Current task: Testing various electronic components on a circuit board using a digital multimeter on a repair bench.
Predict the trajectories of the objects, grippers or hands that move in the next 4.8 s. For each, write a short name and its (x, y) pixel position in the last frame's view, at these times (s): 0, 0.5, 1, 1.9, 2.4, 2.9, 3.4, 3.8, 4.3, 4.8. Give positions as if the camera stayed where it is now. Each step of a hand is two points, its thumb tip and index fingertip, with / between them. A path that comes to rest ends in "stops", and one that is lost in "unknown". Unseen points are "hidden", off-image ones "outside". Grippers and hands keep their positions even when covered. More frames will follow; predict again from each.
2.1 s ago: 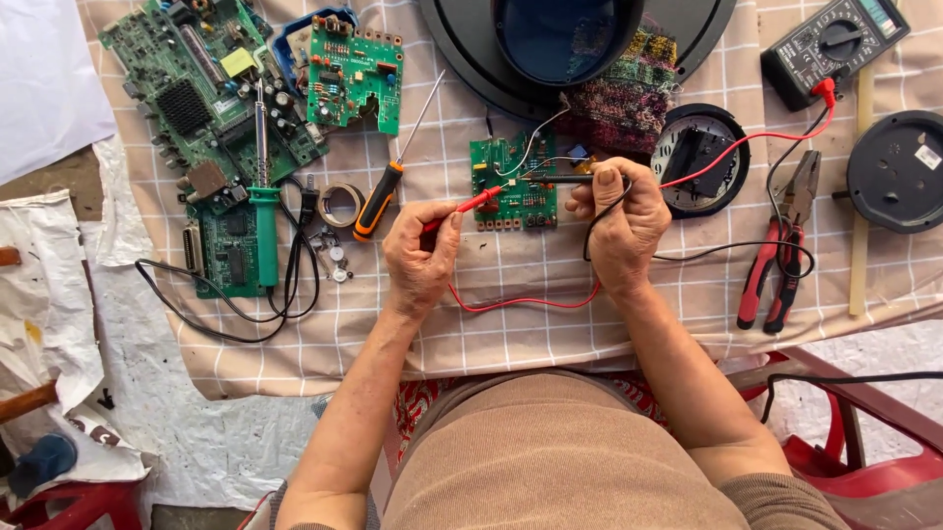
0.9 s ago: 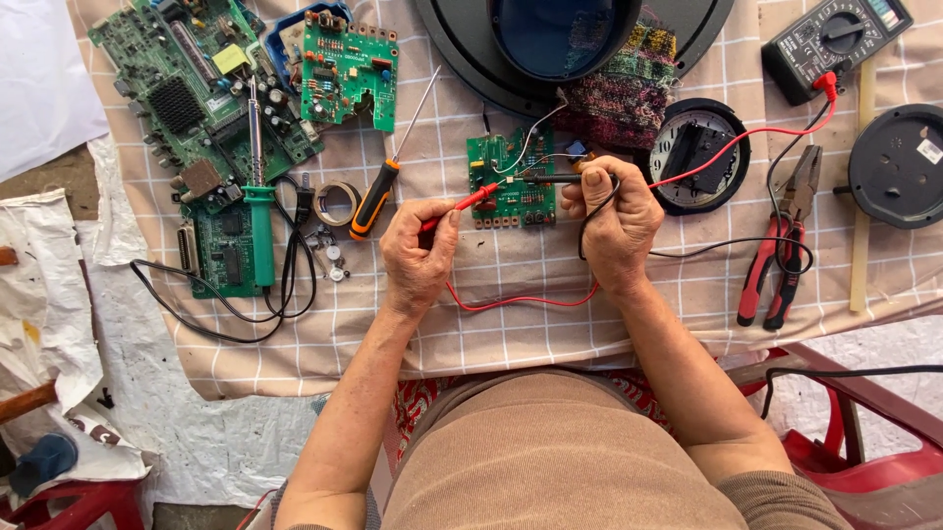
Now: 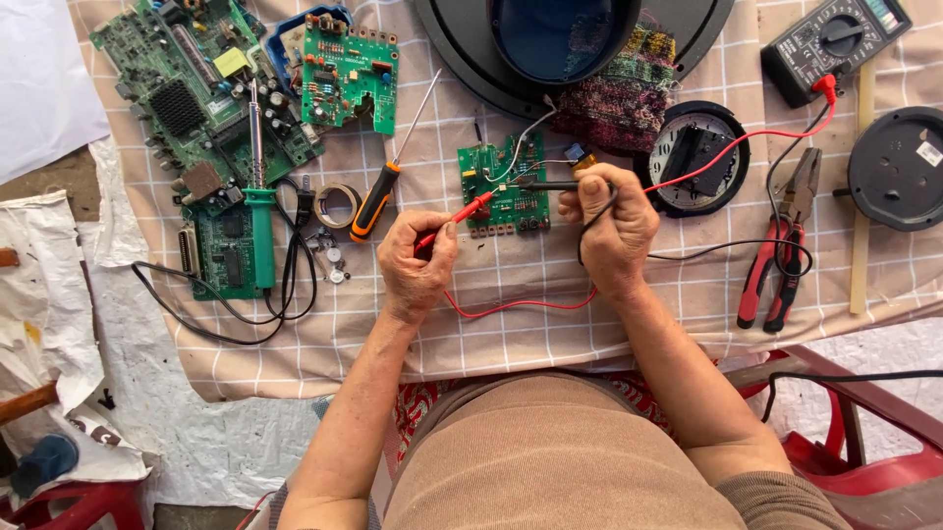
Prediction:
red multimeter probe: (461, 215) (452, 201) (476, 168) (476, 174) (478, 179) (485, 179) (483, 184) (474, 160) (453, 176) (452, 180)
black multimeter probe: (557, 185) (576, 171) (573, 170) (575, 167) (583, 169) (573, 170) stops
left hand: (451, 224)/(448, 222) (430, 214)/(428, 211) (463, 176)/(459, 169) (460, 179)/(457, 177) (465, 179)/(463, 179) (477, 187)/(474, 179) (443, 197)/(474, 183) (464, 202)/(469, 169) (430, 181)/(434, 168) (444, 184)/(440, 164)
right hand: (591, 176)/(581, 176) (615, 170)/(602, 166) (606, 173)/(595, 165) (608, 170)/(597, 163) (623, 165)/(608, 163) (605, 169)/(595, 167) (601, 172)/(592, 167) stops

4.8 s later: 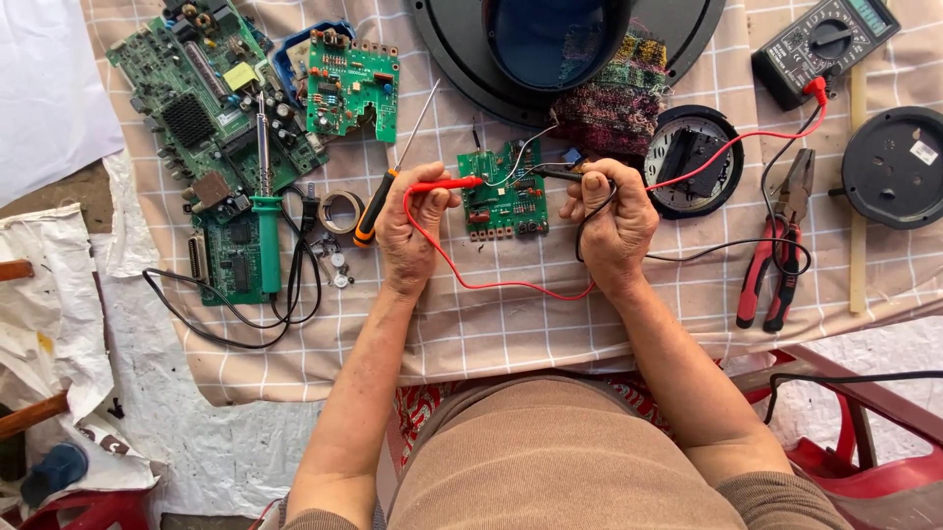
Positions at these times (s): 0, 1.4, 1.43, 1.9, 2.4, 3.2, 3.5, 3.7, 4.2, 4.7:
red multimeter probe: (449, 184) (472, 183) (472, 183) (457, 172) (465, 177) (469, 177) (475, 181) stops
left hand: (441, 188)/(437, 168) (468, 186)/(459, 181) (468, 186)/(459, 181) (447, 175)/(437, 175) (457, 180)/(444, 178) (460, 182)/(446, 180) (469, 184)/(457, 180) (473, 187)/(461, 183) (471, 186)/(459, 183) (462, 187)/(447, 183)
right hand: (592, 175)/(586, 170) (594, 171)/(585, 170) (594, 170)/(586, 170) (593, 171)/(585, 166) (590, 171)/(582, 167) (612, 168)/(597, 165) (630, 166)/(607, 170) (617, 166)/(600, 170) (600, 170)/(589, 172) (610, 169)/(593, 174)

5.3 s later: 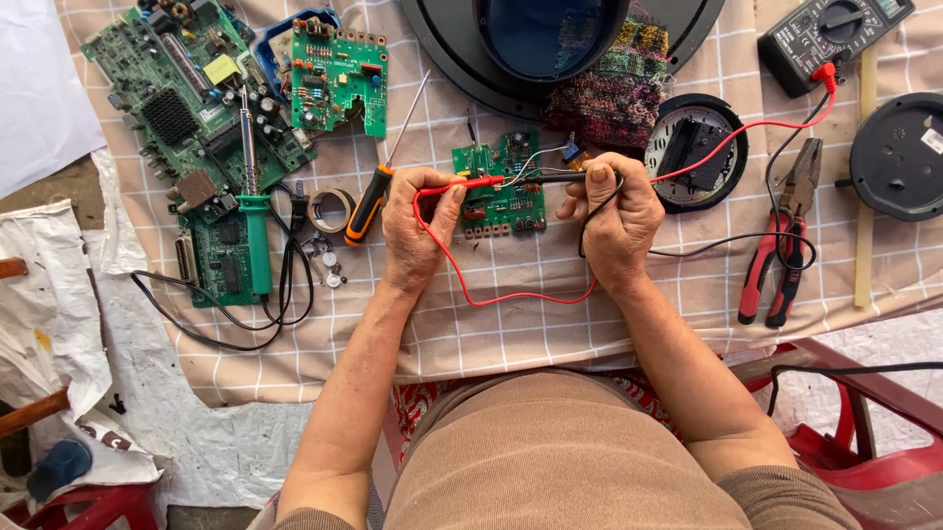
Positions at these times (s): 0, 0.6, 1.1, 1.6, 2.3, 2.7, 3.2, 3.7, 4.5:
red multimeter probe: (466, 184) (449, 199) (470, 223) (476, 220) (480, 219) (479, 218) (482, 220) (481, 222) (475, 227)
black multimeter probe: (563, 177) (593, 191) (582, 202) (575, 202) (568, 203) (585, 205) (583, 204) (580, 203) (575, 211)
left hand: (460, 186)/(446, 184) (436, 205)/(419, 202) (465, 224)/(452, 221) (476, 226)/(461, 224) stops
right hand: (600, 164)/(586, 169) (642, 180)/(623, 182) (625, 197)/(609, 198) (611, 196)/(601, 197) (598, 200)/(590, 197) (634, 200)/(614, 198) (628, 203)/(611, 201) (621, 205)/(607, 200) (614, 200)/(598, 204)

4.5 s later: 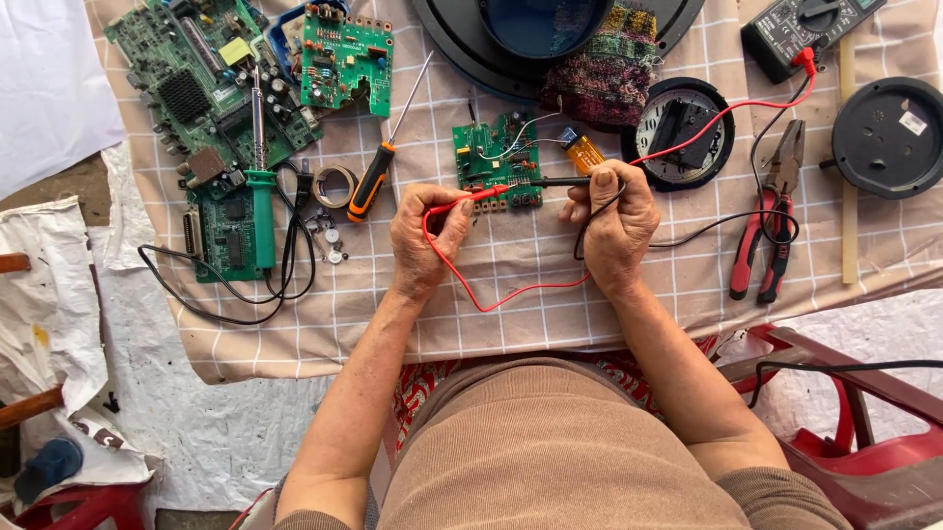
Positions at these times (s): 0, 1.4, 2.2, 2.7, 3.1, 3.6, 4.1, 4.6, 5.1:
red multimeter probe: (473, 197) (467, 196) (465, 197) (462, 196) (447, 198) (454, 205) stops
black multimeter probe: (569, 181) (567, 181) (558, 183) (559, 182) (557, 169) (546, 178) stops
left hand: (471, 200)/(460, 199) (463, 195)/(451, 196) (463, 194)/(452, 194) (458, 195)/(445, 192) (445, 197)/(426, 188) (451, 207)/(434, 199) (456, 207)/(443, 202) stops
right hand: (606, 169)/(591, 174) (608, 170)/(593, 174) (591, 173)/(582, 175) (596, 171)/(583, 175) (606, 151)/(588, 159) (581, 164)/(568, 170) (579, 166)/(566, 171) stops

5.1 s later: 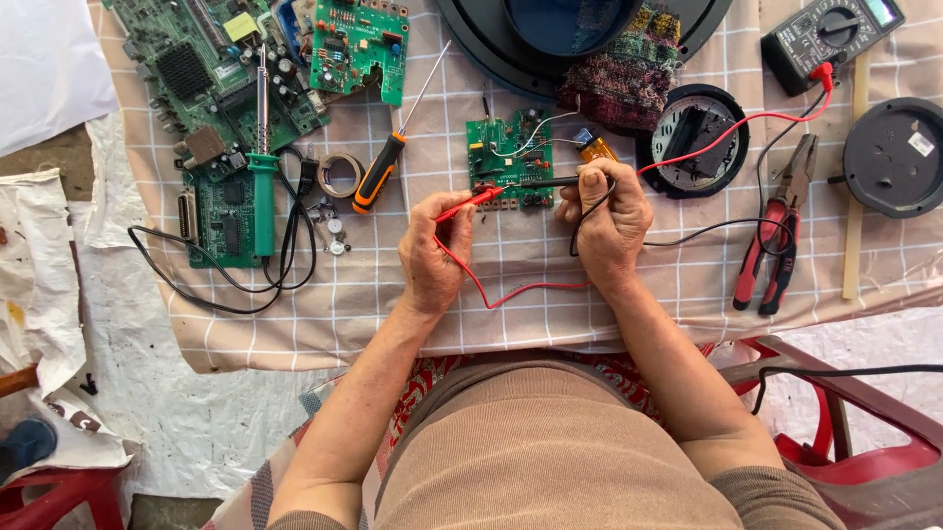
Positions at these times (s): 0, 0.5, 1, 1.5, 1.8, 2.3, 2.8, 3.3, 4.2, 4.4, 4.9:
red multimeter probe: (470, 202) (445, 190) (451, 190) (453, 189) (440, 186) (434, 184) (434, 184) (423, 190) (433, 192) (439, 194) (438, 198)
black multimeter probe: (557, 181) (573, 163) (543, 165) (539, 165) (538, 161) (527, 162) (524, 163) (516, 170) (529, 172) (526, 173) (537, 176)
left hand: (470, 205)/(462, 198) (435, 195)/(418, 190) (443, 194)/(426, 186) (444, 192)/(430, 184) (431, 194)/(412, 185) (427, 188)/(409, 181) (430, 186)/(414, 179) (414, 192)/(388, 178) (423, 197)/(391, 178) (429, 195)/(398, 174) (424, 200)/(390, 180)
right hand: (591, 169)/(579, 175) (623, 147)/(602, 152) (581, 150)/(568, 155) (573, 151)/(562, 154) (577, 154)/(565, 154) (562, 159)/(553, 153) (557, 160)/(547, 153) (546, 167)/(537, 159) (564, 161)/(553, 159) (560, 160)/(549, 158) (572, 155)/(556, 162)

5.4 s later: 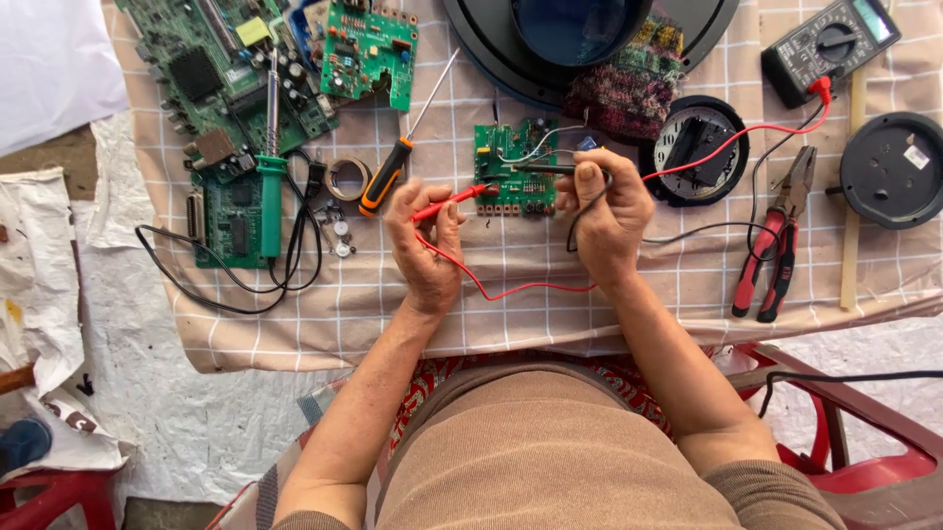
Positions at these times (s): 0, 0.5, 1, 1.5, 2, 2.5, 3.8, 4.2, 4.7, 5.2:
red multimeter probe: (455, 199) (529, 234) (544, 264) (546, 270) (541, 278) (548, 279) (671, 178) (744, 123) hidden hidden
black multimeter probe: (551, 169) (540, 252) (562, 256) (517, 275) (503, 278) (511, 279) (628, 185) (711, 165) hidden hidden
black digital multimeter: (831, 47) (831, 47) (831, 47) (839, 54) (815, 55) (825, 53) (854, 24) (854, 24) (854, 24) hidden
left hand: (449, 203)/(419, 184) (522, 255)/(523, 220) (538, 250)/(542, 212) (511, 256)/(522, 243) (506, 255)/(514, 244) (512, 257)/(520, 245) (593, 130)/(601, 90) (662, 144)/(643, 96) (497, 223)/(505, 204) (409, 250)/(404, 237)
right hand: (585, 167)/(577, 161) (553, 282)/(547, 258) (546, 296)/(537, 287) (848, 59)/(842, 66) (831, 30)/(873, 43) (849, 40)/(841, 52) (657, 297)/(661, 237) (773, 188)/(770, 210) unknown

